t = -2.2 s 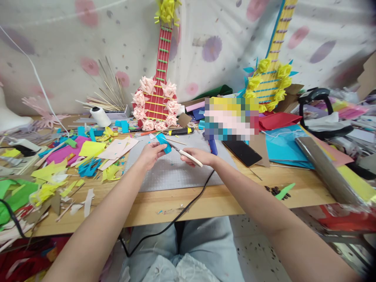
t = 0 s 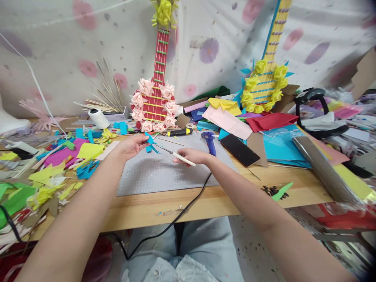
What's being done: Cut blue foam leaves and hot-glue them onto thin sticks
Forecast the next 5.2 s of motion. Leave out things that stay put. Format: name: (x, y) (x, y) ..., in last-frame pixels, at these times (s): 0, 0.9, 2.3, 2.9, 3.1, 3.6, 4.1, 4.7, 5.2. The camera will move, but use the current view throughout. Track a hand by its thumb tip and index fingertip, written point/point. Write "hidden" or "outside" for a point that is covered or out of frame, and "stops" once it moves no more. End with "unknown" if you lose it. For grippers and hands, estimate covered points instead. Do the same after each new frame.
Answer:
white-handled scissors: (177, 156) (181, 149) (181, 149) (181, 150) (180, 150) (180, 147) (173, 142) stops
blue foam scrap: (150, 141) (106, 129) hidden hidden hidden hidden hidden hidden hidden
left hand: (148, 138)/(149, 135) (106, 129)/(103, 129) (151, 147)/(147, 144) (150, 149)/(144, 144) (149, 149)/(144, 144) (147, 145)/(144, 142) (139, 141)/(139, 145) (129, 131)/(130, 132) (126, 135)/(128, 132)
right hand: (173, 162)/(181, 161) (178, 153)/(185, 151) (177, 153)/(185, 151) (178, 153)/(185, 151) (178, 155)/(185, 151) (183, 151)/(185, 148) (175, 145)/(179, 145) stops

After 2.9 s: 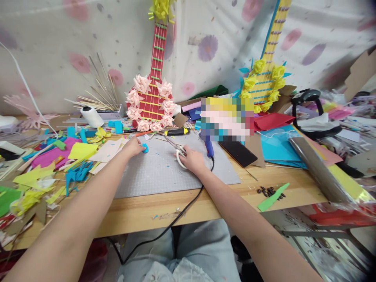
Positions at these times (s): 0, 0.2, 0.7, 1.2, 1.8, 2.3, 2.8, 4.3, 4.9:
white-handled scissors: (179, 150) (178, 151) (178, 148) (172, 143) (174, 144) (173, 145) (173, 146) (182, 142) (182, 142)
thin wooden stick: hidden hidden hidden hidden hidden hidden hidden (166, 150) (171, 143)
left hand: (147, 149)/(140, 144) (146, 149)/(140, 144) (144, 145)/(140, 142) (135, 141)/(136, 145) (125, 130)/(126, 131) (122, 134)/(124, 131) (121, 131)/(120, 131) (157, 155)/(157, 157) (147, 151)/(147, 151)
right hand: (176, 154)/(183, 152) (176, 155)/(183, 152) (181, 151)/(183, 149) (173, 145)/(177, 145) (173, 145)/(176, 147) (173, 146)/(175, 147) (173, 146)/(176, 147) (170, 142)/(171, 143) (176, 140)/(182, 139)

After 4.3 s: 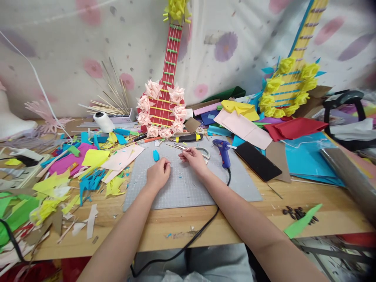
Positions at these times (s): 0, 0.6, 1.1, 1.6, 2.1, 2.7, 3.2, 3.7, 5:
thin wooden stick: (178, 159) (183, 151) (185, 151) (178, 148) (172, 145) (172, 143) (172, 144) (172, 143) (183, 168)
thin wooden skewer: hidden hidden hidden hidden hidden hidden (114, 100) (105, 85) (146, 179)
left hand: (168, 164)/(169, 165) (159, 160)/(158, 160) (155, 166)/(160, 160) (153, 164)/(158, 158) (133, 148)/(136, 144) (126, 109)/(122, 107) (123, 106)/(121, 109) (101, 83)/(101, 84) (152, 180)/(146, 182)
right hand: (182, 151)/(183, 151) (189, 149)/(195, 148) (188, 150)/(192, 148) (178, 154)/(180, 148) (176, 152)/(177, 148) (177, 142)/(180, 144) (178, 143)/(180, 145) (177, 144)/(179, 145) (187, 155)/(188, 159)

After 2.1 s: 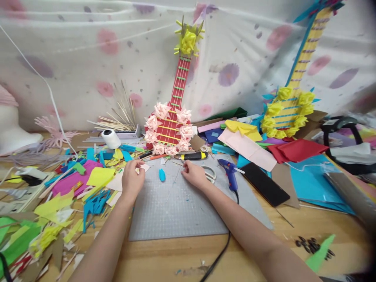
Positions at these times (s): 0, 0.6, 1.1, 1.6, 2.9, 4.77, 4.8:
thin wooden stick: (178, 164) (178, 162) (179, 163) (178, 162) (190, 191) (198, 180) (199, 180)
thin wooden skewer: hidden hidden (123, 117) (116, 105) (155, 204) hidden hidden
left hand: (140, 169)/(143, 165) (133, 125)/(129, 124) (131, 123)/(128, 125) (112, 103)/(112, 104) (162, 207)/(154, 208) (67, 167)/(71, 165) (68, 166)/(72, 163)
right hand: (183, 172)/(183, 168) (184, 162)/(186, 164) (184, 163)/(186, 164) (184, 163)/(186, 164) (194, 176)/(196, 181) (202, 172)/(201, 177) (202, 172)/(201, 177)

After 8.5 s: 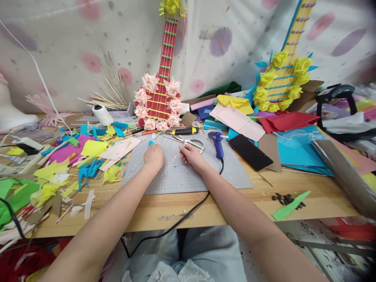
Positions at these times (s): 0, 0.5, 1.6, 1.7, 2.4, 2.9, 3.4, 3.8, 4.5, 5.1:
white-handled scissors: (189, 142) (189, 142) (189, 142) (189, 142) (189, 142) (189, 142) (189, 142) (188, 143) (190, 149) (174, 156)
thin wooden stick: (176, 155) (176, 156) (168, 167) (168, 167) (168, 168) (168, 171) (167, 166) (157, 165) (150, 164) (157, 159)
left hand: (161, 152)/(158, 148) (155, 156)/(156, 153) (174, 160)/(175, 157) (174, 160)/(176, 157) (174, 160)/(176, 158) (175, 161)/(176, 158) (176, 156)/(176, 156) (167, 156)/(164, 156) (163, 150)/(160, 151) (167, 151)/(166, 151)
right hand: (178, 146)/(181, 152) (179, 146)/(182, 152) (172, 149)/(174, 154) (173, 149)/(173, 154) (174, 147)/(174, 153) (174, 147)/(175, 154) (174, 145)/(174, 152) (196, 146)/(195, 142) (191, 159)/(195, 156) (172, 166)/(178, 150)

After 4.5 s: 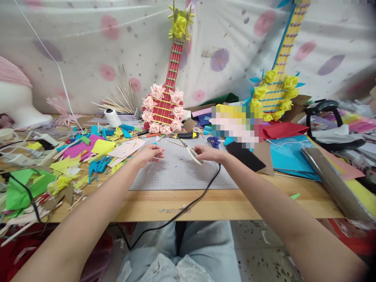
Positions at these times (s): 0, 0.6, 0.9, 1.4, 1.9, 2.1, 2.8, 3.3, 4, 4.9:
white-handled scissors: (190, 151) (176, 156) (176, 156) (179, 154) (180, 150) (181, 151) (184, 149) (181, 143) (185, 142) (186, 156)
thin wooden stick: (154, 162) (161, 157) (162, 157) (167, 154) (173, 155) (173, 156) (170, 153) (168, 149) (167, 159) (162, 160)
left hand: (166, 150)/(163, 151) (170, 151)/(169, 151) (171, 152)/(169, 153) (173, 152)/(173, 153) (176, 155)/(175, 156) (175, 156)/(174, 156) (174, 152)/(174, 153) (174, 142)/(175, 142) (177, 152)/(175, 154) (171, 149)/(172, 149)
right hand: (191, 159)/(195, 157) (174, 165)/(179, 151) (173, 165)/(178, 158) (178, 164)/(182, 162) (179, 161)/(184, 159) (179, 162)/(184, 159) (183, 159)/(187, 157) (169, 147)/(175, 145) (175, 147)/(181, 147) (181, 166)/(184, 162)

